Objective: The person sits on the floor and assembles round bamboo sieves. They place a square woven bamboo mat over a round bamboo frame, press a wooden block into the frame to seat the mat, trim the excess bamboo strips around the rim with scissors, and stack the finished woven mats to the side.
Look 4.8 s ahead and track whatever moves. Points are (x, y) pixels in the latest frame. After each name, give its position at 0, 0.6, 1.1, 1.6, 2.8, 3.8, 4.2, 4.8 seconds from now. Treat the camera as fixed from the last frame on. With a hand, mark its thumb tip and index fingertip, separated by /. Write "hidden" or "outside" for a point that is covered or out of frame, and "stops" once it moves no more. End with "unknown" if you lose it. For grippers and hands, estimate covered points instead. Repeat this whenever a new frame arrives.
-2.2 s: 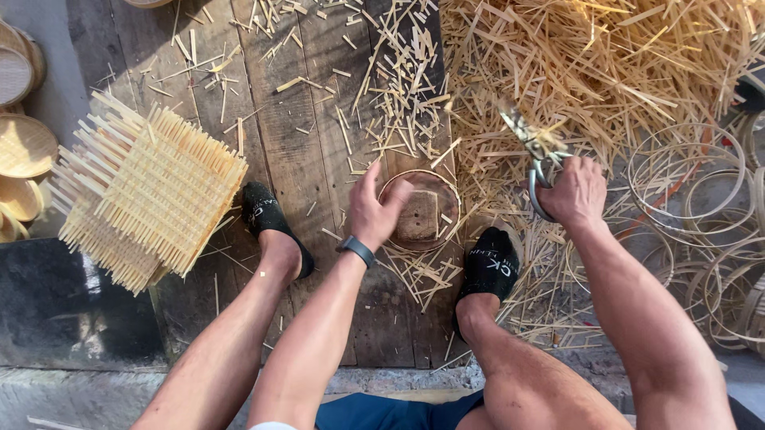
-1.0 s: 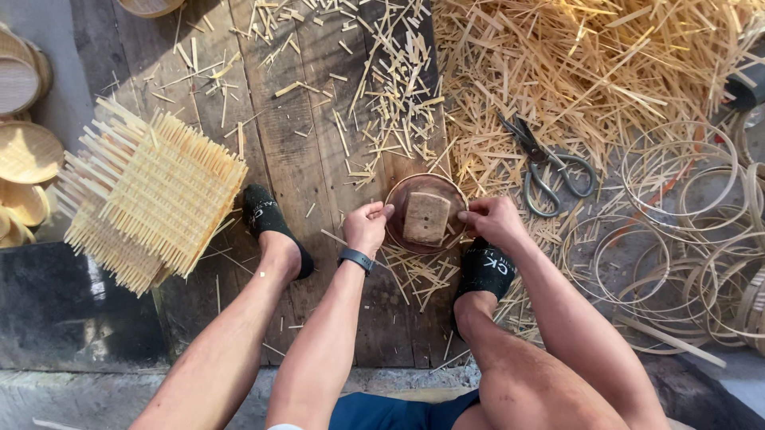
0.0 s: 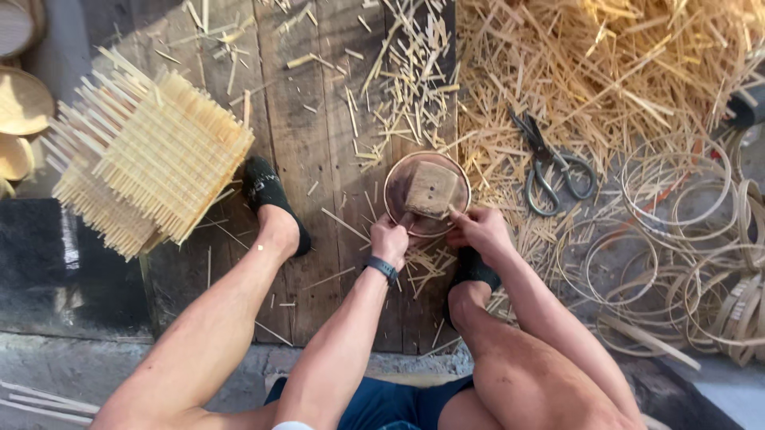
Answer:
round wooden mold with block handle: (429, 192) (450, 195) (468, 198) (488, 195) (421, 181) hidden hidden hidden
round woven bamboo sieve: (427, 195) (441, 173) (402, 183) hidden outside stops
square woven bamboo mat: (173, 155) (173, 155) (173, 155) (173, 155) (171, 137) (429, 176) (429, 179) (170, 76)
left hand: (409, 210)/(408, 205) (428, 159)/(427, 150) (381, 142)/(373, 177) outside/(375, 11) (210, 161)/(197, 143) (431, 238)/(433, 210) (417, 235)/(419, 204) (142, 147)/(132, 132)
right hand: (452, 210)/(450, 219) (444, 189)/(442, 183) (493, 202)/(470, 191) (512, 197)/(490, 188) (469, 191)/(457, 199) (505, 170)/(473, 171) (512, 171)/(476, 175) (476, 184)/(472, 179)

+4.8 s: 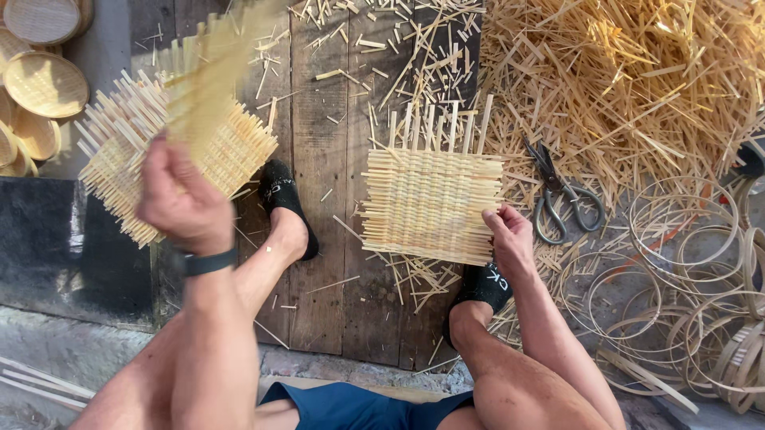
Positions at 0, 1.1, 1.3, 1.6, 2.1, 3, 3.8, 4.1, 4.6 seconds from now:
square woven bamboo mat: (209, 84) (155, 157) stops
woven bamboo mat with long protruding strips: (432, 203) (430, 211) (430, 212) (423, 213) (418, 214) stops
thin bamboo ring: hidden hidden hidden hidden (683, 231) (498, 294) (425, 226) (420, 219) (431, 207)
left hand: (179, 148)/(172, 133) (384, 210)/(361, 182) (413, 255)/(436, 212) (413, 256)/(434, 219) (414, 267)/(429, 216) (418, 154)/(456, 225) (387, 157)/(373, 183) (379, 156)/(385, 181) (372, 162)/(389, 172)
right hand: (487, 210)/(483, 204) (469, 215)/(473, 206) (468, 215)/(474, 208) (470, 220)/(475, 212) (648, 257)/(648, 253) (464, 235)/(450, 230) (466, 162)/(480, 202) (480, 156)/(473, 196) (483, 162)/(474, 173)

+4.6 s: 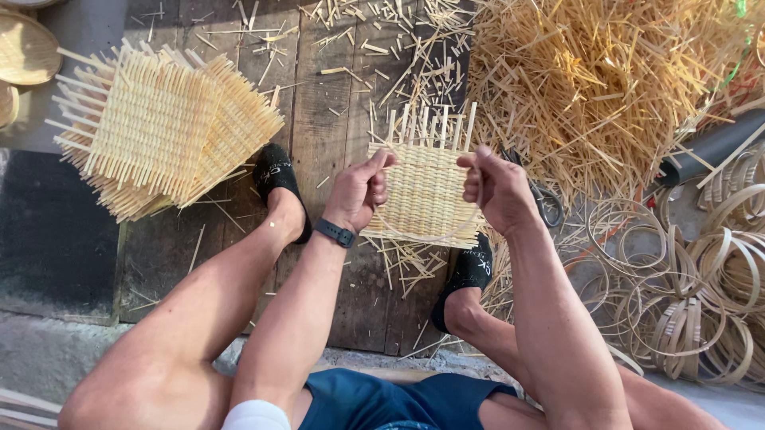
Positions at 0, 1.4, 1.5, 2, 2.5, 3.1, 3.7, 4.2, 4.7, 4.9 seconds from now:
large metal scissors: (540, 197) (540, 197) (540, 197) (540, 197) (540, 197) (540, 197) (540, 197) (540, 197) (514, 204) (513, 228)
woven bamboo mat with long protruding strips: (424, 193) (424, 193) (424, 193) (424, 193) (435, 170) (429, 183) (423, 197) (454, 179) (435, 189) (443, 179)
thin bamboo ring: (427, 193) (420, 204) (420, 203) (420, 205) (430, 203) (420, 215) (415, 221) (438, 186) (414, 201) (419, 200)
left hand: (377, 150)/(389, 162) (383, 196)/(378, 185) (383, 194)/(379, 185) (383, 193)/(379, 187) (423, 169)/(424, 170) (420, 170)/(415, 178) (420, 176)/(408, 185) (421, 194)/(423, 184) (423, 230)/(405, 179) (429, 231)/(421, 174)
right hand: (474, 154)/(465, 165) (459, 202)/(465, 196) (460, 201)/(465, 196) (454, 196)/(463, 187) (399, 242)/(404, 202) (431, 175)/(430, 177) (431, 173)/(435, 193) (582, 205)/(599, 213) (514, 231)/(533, 212) (508, 254)/(519, 239)

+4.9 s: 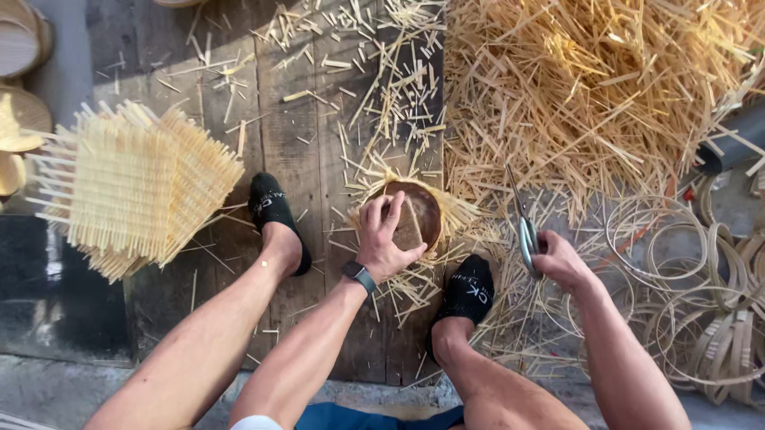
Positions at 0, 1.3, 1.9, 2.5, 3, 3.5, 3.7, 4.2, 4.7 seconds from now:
large metal scissors: (525, 227) (489, 240) (497, 255) (481, 213) stops
round wooden mold with block handle: (409, 216) (416, 215) (421, 213) (426, 220) (422, 220) (416, 220) (417, 220) (421, 226) (424, 223)
woven bamboo mat with long protruding strips: (406, 215) (414, 217) (419, 215) (425, 221) (420, 221) (414, 220) (415, 220) (419, 226) (422, 223)
thin bamboo ring: (406, 216) (414, 216) (418, 213) (425, 220) (420, 220) (414, 220) (415, 220) (419, 226) (422, 223)
left hand: (423, 247)/(403, 190) (409, 240)/(423, 200) (422, 237)/(423, 194) (427, 245)/(432, 200) (415, 244)/(436, 206) (417, 244)/(414, 200) (437, 236)/(388, 190) (431, 250)/(411, 195) (439, 241)/(406, 196)
right hand: (520, 257)/(534, 237) (471, 264)/(490, 271) (483, 268)/(514, 273) (501, 230)/(522, 217) (508, 222)/(519, 214) (502, 219)/(516, 212) (491, 229)/(517, 214) (497, 230)/(516, 211) (491, 232)/(519, 210)

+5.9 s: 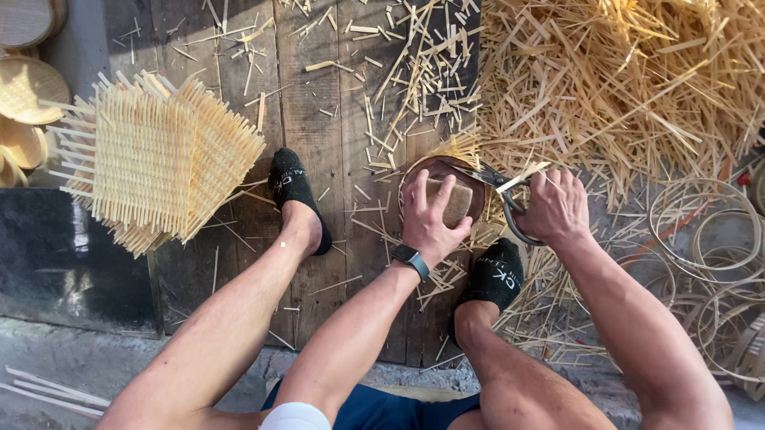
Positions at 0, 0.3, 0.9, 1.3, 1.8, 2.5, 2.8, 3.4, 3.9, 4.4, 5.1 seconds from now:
large metal scissors: (501, 188) (518, 192) (509, 189) (507, 190) (562, 173) stops
round wooden mold with block handle: (446, 199) (446, 196) (447, 206) (447, 206) (442, 210) (442, 220) (444, 219) (445, 199) (452, 206) (469, 218) (518, 215)
woven bamboo mat with long protruding strips: (443, 198) (443, 196) (442, 205) (444, 206) (441, 209) (443, 219) (443, 217) (446, 200) (439, 185) (463, 192) (411, 4)
thin bamboo ring: (443, 198) (443, 196) (442, 205) (444, 206) (441, 209) (443, 219) (443, 217) (446, 200) (439, 185) (463, 192) (411, 4)
left hand: (467, 219)/(449, 174) (463, 224)/(435, 169) (428, 235)/(461, 186) (449, 236)/(470, 194) (439, 170)/(425, 159) (418, 175)/(414, 174) (416, 206)/(411, 196) (424, 229)/(430, 225) (414, 213)/(413, 199) (458, 193)/(455, 172) (345, 6)/(377, 23)
right hand: (521, 202)/(545, 185) (530, 204)/(557, 188) (527, 200)/(546, 190) (514, 208)/(546, 186) (546, 201)/(573, 189) (480, 217)/(484, 211) (481, 222)/(479, 219) (471, 229)/(465, 234) (487, 213)/(487, 201) (470, 209)/(462, 209) (547, 222)/(527, 208)

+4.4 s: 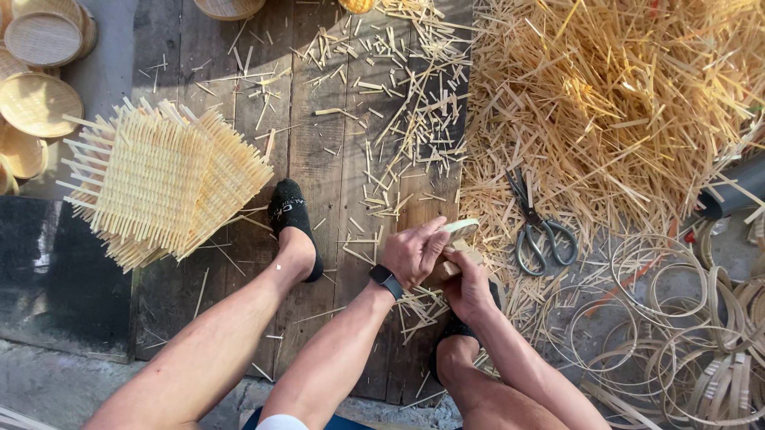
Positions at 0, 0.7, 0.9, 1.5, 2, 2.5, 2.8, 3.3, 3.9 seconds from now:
round wooden mold with block handle: (452, 259) (495, 259) (479, 260) (422, 236) (418, 231) (418, 231) (418, 231) (418, 231) hidden
square woven bamboo mat: (152, 183) (152, 183) (152, 183) (152, 183) (150, 170) (129, 166) (111, 154) (365, 131) (415, 241)
woven bamboo mat with long protruding strips: (447, 235) (410, 74) outside outside outside outside outside hidden hidden
thin bamboo ring: (447, 235) (410, 74) outside outside outside outside outside hidden hidden
left hand: (443, 235)/(441, 217) (358, 73)/(381, 88) (373, 59)/(393, 83) (379, 207)/(374, 189) (202, 195)/(168, 184) (179, 174)/(140, 157) (116, 157)/(117, 162) (341, 172)/(336, 162) (376, 237)/(370, 223)
right hand: (453, 251)/(445, 251) (521, 268)/(503, 254) (504, 266)/(488, 259) (458, 236)/(451, 234) (468, 244)/(458, 251) (466, 247)/(456, 250) (471, 253)/(460, 254) (517, 218)/(474, 217) (447, 245)/(452, 235)

